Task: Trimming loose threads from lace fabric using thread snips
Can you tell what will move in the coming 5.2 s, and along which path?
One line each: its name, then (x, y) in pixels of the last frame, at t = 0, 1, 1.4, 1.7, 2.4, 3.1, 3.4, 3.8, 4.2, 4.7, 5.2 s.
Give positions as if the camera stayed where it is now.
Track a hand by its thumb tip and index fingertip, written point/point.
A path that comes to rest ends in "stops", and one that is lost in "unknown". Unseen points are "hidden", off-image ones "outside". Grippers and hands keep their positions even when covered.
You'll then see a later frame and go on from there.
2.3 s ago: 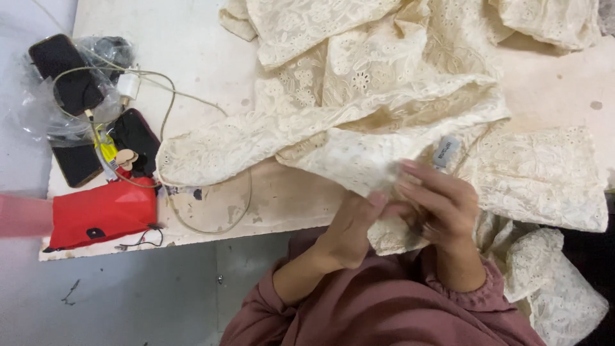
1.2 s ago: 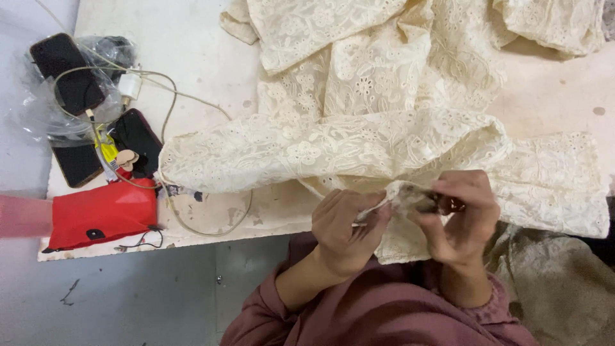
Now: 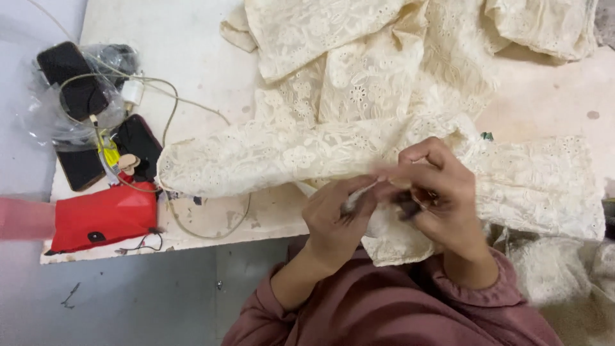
cream lace garment with label: (370, 144) (363, 158) (365, 151) (367, 160) (363, 148) (366, 145) (371, 145) (369, 145) stops
thread snips: (415, 204) (451, 185) (436, 191) (481, 194) (526, 201) (458, 207) (426, 228) (426, 231) (426, 226) (449, 229) (423, 223)
left hand: (383, 186)/(374, 177) (333, 179)/(315, 198) (357, 184)/(367, 196) (311, 166)/(303, 195) (386, 210)/(375, 192) (380, 206)/(387, 209) (385, 210)/(392, 207) (380, 208)/(390, 209) (384, 213)/(386, 210) (388, 211)/(394, 213) (378, 203)/(386, 203)
right hand: (389, 200)/(399, 169) (424, 182)/(418, 173) (402, 196)/(399, 176) (443, 200)/(433, 200) (488, 201)/(486, 173) (445, 231)/(468, 174) (423, 235)/(426, 216) (425, 238)/(425, 218) (423, 235)/(425, 214) (422, 217)/(410, 215) (415, 228)/(420, 211)

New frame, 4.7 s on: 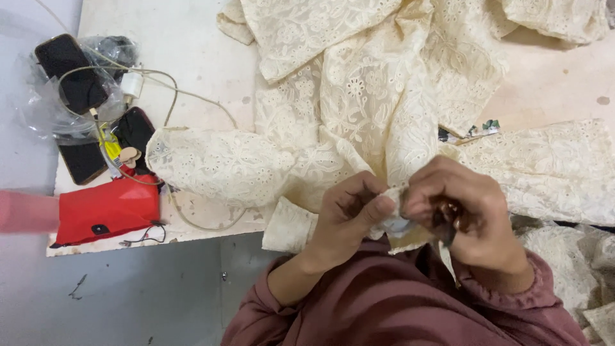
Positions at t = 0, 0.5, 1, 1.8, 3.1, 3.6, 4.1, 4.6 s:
thread snips: (449, 221) (422, 216) (445, 205) (475, 208) (449, 195) (452, 171) (429, 194) (519, 155)
left hand: (385, 204)/(391, 206) (376, 196)/(384, 197) (371, 198)/(383, 205) (396, 211)/(366, 205) (399, 220)/(397, 188) (390, 205)/(402, 170) (390, 203)/(396, 161) (382, 201)/(364, 155)
right hand: (421, 210)/(408, 207) (414, 221)/(419, 204) (430, 214)/(432, 191) (468, 219)/(475, 181) (426, 180)/(412, 183) (430, 181)/(434, 152) (416, 193)/(409, 184) (463, 144)/(460, 137)

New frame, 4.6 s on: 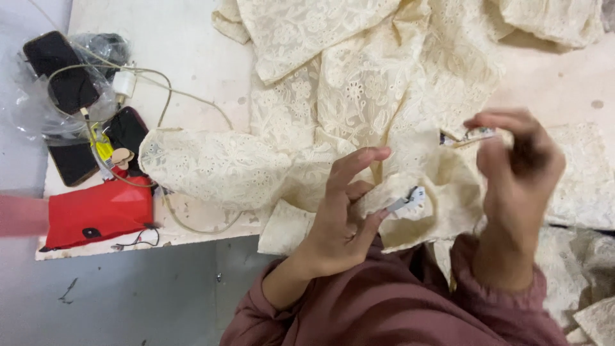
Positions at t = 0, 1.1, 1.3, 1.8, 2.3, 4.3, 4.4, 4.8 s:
cream lace garment with label: (360, 133) (358, 132) (346, 134) (350, 144) (356, 144) (316, 18) (323, 28) (312, 102)
thread snips: (524, 159) (456, 198) (445, 205) (443, 177) (479, 200) hidden hidden (454, 150)
left hand: (386, 202)/(370, 155) (340, 177)/(341, 187) (332, 180)/(323, 201) (343, 191)/(326, 197) (411, 195)/(420, 187) outside outside (395, 130)/(365, 118)

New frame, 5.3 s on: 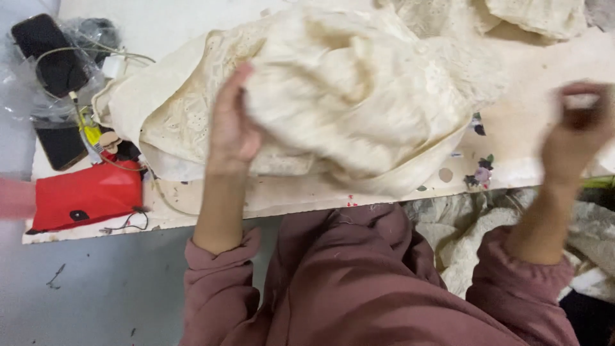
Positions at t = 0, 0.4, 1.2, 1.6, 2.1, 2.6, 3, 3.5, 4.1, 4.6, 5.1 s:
cream lace garment with label: (307, 101) (293, 123) (324, 120) (331, 118) (332, 125) (344, 118) (342, 116) (358, 111) (352, 124) (358, 125) (355, 129)
thread snips: (577, 115) (388, 166) (454, 151) (462, 200) (452, 222) (459, 225) (439, 211) (555, 186) (528, 200) (565, 182) (561, 180)
left hand: (253, 68)/(263, 66) (240, 89)/(221, 86) (411, 149)/(415, 125) (424, 166)/(417, 165) (428, 187)/(403, 183) (414, 201)/(405, 202) (418, 204)/(412, 206) (432, 240)/(437, 202) (418, 167)/(407, 142) (387, 153)/(381, 158) (384, 148)/(388, 164)
right hand: (559, 103)/(558, 89) (384, 175)/(372, 145) (437, 140)/(444, 120) (450, 167)/(449, 172) (446, 196)/(441, 203) (472, 236)/(441, 211) (430, 214)/(422, 212) (511, 185)/(518, 179) (506, 170)/(517, 169) (546, 169)/(524, 172) (544, 164)/(543, 174)

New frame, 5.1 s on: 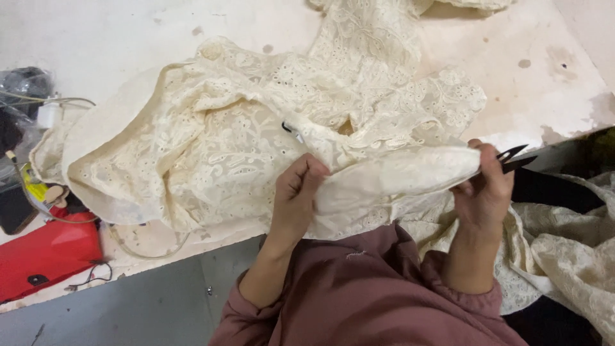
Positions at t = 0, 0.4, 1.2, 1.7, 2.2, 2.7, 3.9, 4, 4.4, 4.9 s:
cream lace garment with label: (283, 149) (276, 128) (291, 151) (308, 153) (319, 147) (305, 158) (325, 160) (321, 156) (327, 142) (315, 142)
thread snips: (509, 161) (411, 169) (411, 146) (366, 177) (390, 190) (414, 234) (440, 200) (400, 164) (365, 208) (374, 233)
left hand: (315, 165)/(325, 179) (221, 184)/(205, 172) (264, 196)/(247, 177) (254, 204)/(223, 184) (254, 178)/(250, 158) (218, 191)/(220, 192) (252, 196)/(238, 192) (248, 168)/(238, 158) (311, 207)/(310, 212) (302, 212)/(310, 225)
right hand: (489, 146)/(492, 155) (427, 146)/(411, 134) (393, 131)/(383, 120) (335, 165)/(336, 156) (346, 189)/(356, 183) (382, 200)/(394, 208) (396, 170)/(413, 172) (375, 152)/(384, 151) (347, 204)/(342, 202) (335, 220)/(332, 218)

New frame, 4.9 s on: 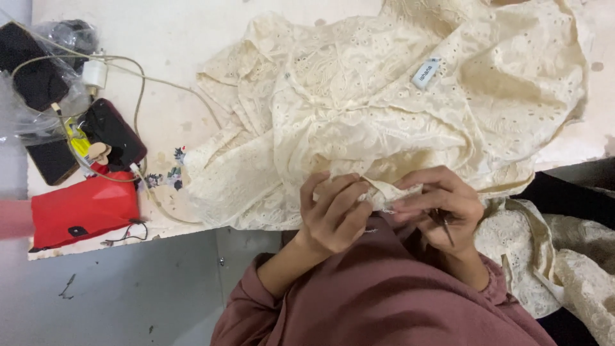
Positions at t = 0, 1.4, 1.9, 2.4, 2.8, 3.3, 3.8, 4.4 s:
cream lace garment with label: (394, 120) (385, 128) (379, 119) (374, 122) (372, 121) (370, 118) (379, 121) (385, 129)
thread snips: (442, 221) (422, 213) (407, 210) (393, 219) (384, 204) (420, 150) (338, 87) (587, 107)
left hand: (367, 192)/(372, 206) (374, 231)/(373, 223) (358, 223)/(354, 227) (363, 222)/(362, 227) (367, 224)/(364, 227) (321, 227)/(329, 210) (310, 182)/(298, 152) (246, 117)/(247, 106)
right hand: (399, 204)/(393, 201) (398, 190)/(396, 186) (388, 192)/(385, 183) (403, 206)/(378, 202) (372, 205)/(369, 209) (403, 149)/(407, 118) (312, 102)/(332, 109) (546, 100)/(523, 86)

